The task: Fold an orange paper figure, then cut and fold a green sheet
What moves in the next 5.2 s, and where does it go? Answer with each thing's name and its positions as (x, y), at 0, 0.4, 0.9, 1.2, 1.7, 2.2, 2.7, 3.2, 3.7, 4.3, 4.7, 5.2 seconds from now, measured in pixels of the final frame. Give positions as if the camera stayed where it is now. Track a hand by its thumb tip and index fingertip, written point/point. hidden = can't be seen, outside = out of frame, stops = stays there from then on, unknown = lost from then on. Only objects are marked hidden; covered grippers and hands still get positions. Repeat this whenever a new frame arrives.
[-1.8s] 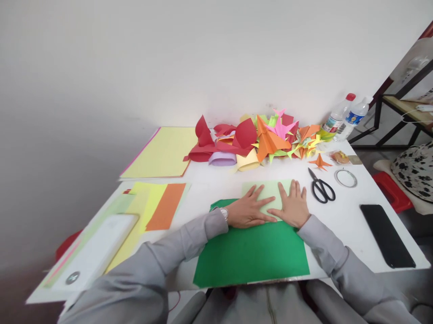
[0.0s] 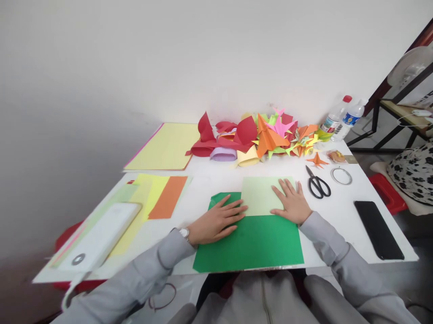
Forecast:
light green paper sheet: (268, 196) (268, 194) (267, 182) (263, 180) (258, 177) (259, 178) (261, 179) (279, 172) (262, 181) (254, 179) (252, 177) (256, 182)
left hand: (235, 226)/(247, 218) (253, 218)/(256, 214) (266, 199)/(268, 199) (262, 196)/(265, 194) (253, 190)/(258, 189) (260, 195)/(265, 194) (264, 197)/(268, 195) (242, 185)/(248, 184) (263, 198)/(269, 195) (255, 194)/(262, 192) (253, 192)/(260, 189) (263, 197)/(268, 195)

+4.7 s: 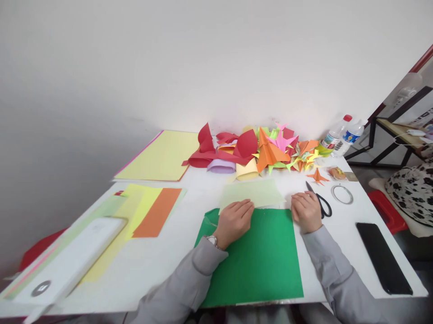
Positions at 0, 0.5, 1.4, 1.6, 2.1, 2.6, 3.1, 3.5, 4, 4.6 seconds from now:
light green paper sheet: (251, 194) (255, 199) (268, 196) (272, 195) (273, 192) (269, 195) (262, 199) (261, 199) (271, 193) (265, 198)
left hand: (251, 211)/(258, 208) (262, 217)/(267, 215) (257, 212)/(262, 211) (252, 209)/(258, 207) (242, 203)/(249, 201) (255, 210)/(260, 207) (261, 216)/(268, 214) (262, 217)/(269, 216) (247, 207)/(253, 205) (258, 213)/(264, 209)
right hand: (294, 202)/(289, 201) (274, 213)/(267, 213) (287, 207)/(279, 206) (290, 206)/(283, 204) (293, 204)/(285, 202) (289, 207)/(281, 205) (275, 213)/(269, 210) (273, 215)/(267, 213) (286, 207)/(279, 204) (283, 211)/(273, 210)

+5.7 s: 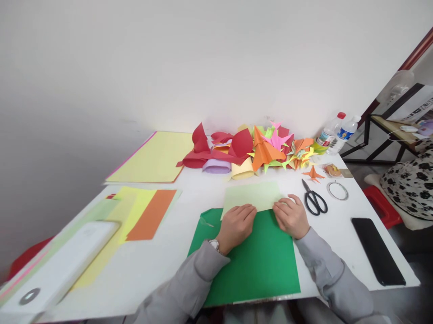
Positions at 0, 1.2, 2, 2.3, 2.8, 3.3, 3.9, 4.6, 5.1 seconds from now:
light green paper sheet: (252, 197) (254, 200) (270, 193) (271, 192) (273, 188) (259, 200) (251, 197) (253, 198) (264, 190)
left hand: (254, 214)/(260, 213) (260, 218)/(266, 217) (245, 208)/(252, 206) (242, 206)/(248, 204) (239, 205)/(246, 201) (257, 217)/(264, 215) (251, 212)/(257, 211) (250, 212)/(257, 210) (242, 202)/(243, 194)
right hand: (276, 210)/(271, 209) (269, 216)/(263, 216) (286, 204)/(277, 203) (288, 202)/(279, 201) (292, 201)/(282, 199) (270, 215)/(265, 215) (281, 208)/(274, 207) (279, 208)/(275, 204) (299, 192)/(296, 193)

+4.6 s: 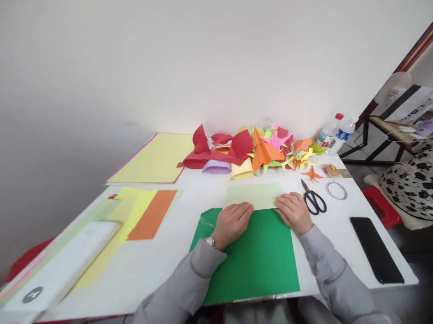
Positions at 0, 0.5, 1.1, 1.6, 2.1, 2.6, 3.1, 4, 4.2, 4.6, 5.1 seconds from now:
light green paper sheet: (253, 198) (264, 190) (264, 198) (258, 194) (262, 211) (265, 225) (264, 234) (266, 231) (265, 231) (264, 224) (244, 200)
left hand: (250, 212)/(257, 210) (242, 202)/(243, 194) (246, 199)/(244, 207) (251, 202)/(251, 197) (255, 210)/(256, 205) (259, 214)/(260, 209) (262, 222)/(262, 215) (262, 224)/(263, 222) (262, 222)/(263, 221) (261, 215)/(261, 216) (241, 197)/(238, 195)
right hand: (279, 207)/(274, 204) (298, 192)/(296, 193) (291, 192)/(291, 193) (286, 195)/(285, 195) (282, 200)/(281, 204) (283, 199)/(282, 205) (290, 194)/(288, 203) (295, 192)/(298, 206) (294, 193)/(296, 206) (287, 196)/(292, 209) (272, 206)/(277, 217)

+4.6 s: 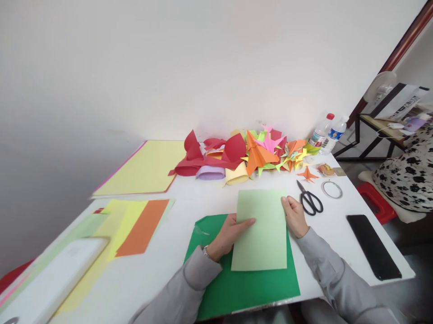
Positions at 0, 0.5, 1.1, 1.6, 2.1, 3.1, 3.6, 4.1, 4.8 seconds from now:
light green paper sheet: (260, 229) (239, 205) (235, 201) (237, 197) (241, 205) (238, 206) (229, 201) stops
black-handled scissors: (307, 196) (307, 196) (307, 196) (307, 196) (307, 196) (306, 197) (309, 196) (285, 220) (278, 234)
left hand: (257, 220)/(258, 220) (236, 203)/(233, 200) (230, 199)/(227, 194) (232, 198)/(230, 190) (235, 202)/(235, 194) (231, 202)/(232, 193) (229, 203)/(228, 190) (224, 198)/(225, 192) (225, 199)/(225, 192)
right hand: (283, 198)/(289, 211) (268, 210)/(274, 220) (272, 207)/(273, 216) (279, 202)/(281, 210) (300, 190)/(305, 191) (313, 205)/(311, 200) (304, 203)/(317, 192) (297, 215)/(272, 211) (285, 224)/(260, 232)

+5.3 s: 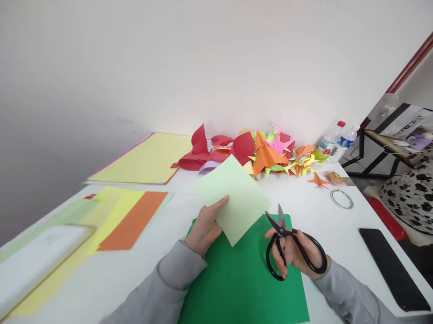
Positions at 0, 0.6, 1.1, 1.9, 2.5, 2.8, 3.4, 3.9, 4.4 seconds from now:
light green paper sheet: (232, 199) (239, 200) (236, 199) (234, 198) (238, 200) (240, 204) (241, 201) (240, 203) (237, 198)
black-handled scissors: (290, 239) (292, 235) (293, 233) (294, 232) (294, 232) (295, 230) (293, 230) (292, 233) (291, 233)
left hand: (231, 197)/(229, 189) (242, 203)/(233, 188) (239, 200)/(231, 187) (239, 201)/(232, 188) (238, 201)/(233, 188) (232, 205)/(235, 196) (242, 207)/(238, 194) (241, 207)/(241, 199) (238, 203)/(234, 191)
right hand: (296, 228)/(267, 238) (302, 226)/(270, 233) (306, 221)/(274, 231) (310, 221)/(277, 228) (304, 223)/(290, 250) (304, 223)/(289, 244) (303, 221)/(288, 243) (303, 224)/(271, 212) (303, 221)/(271, 207)

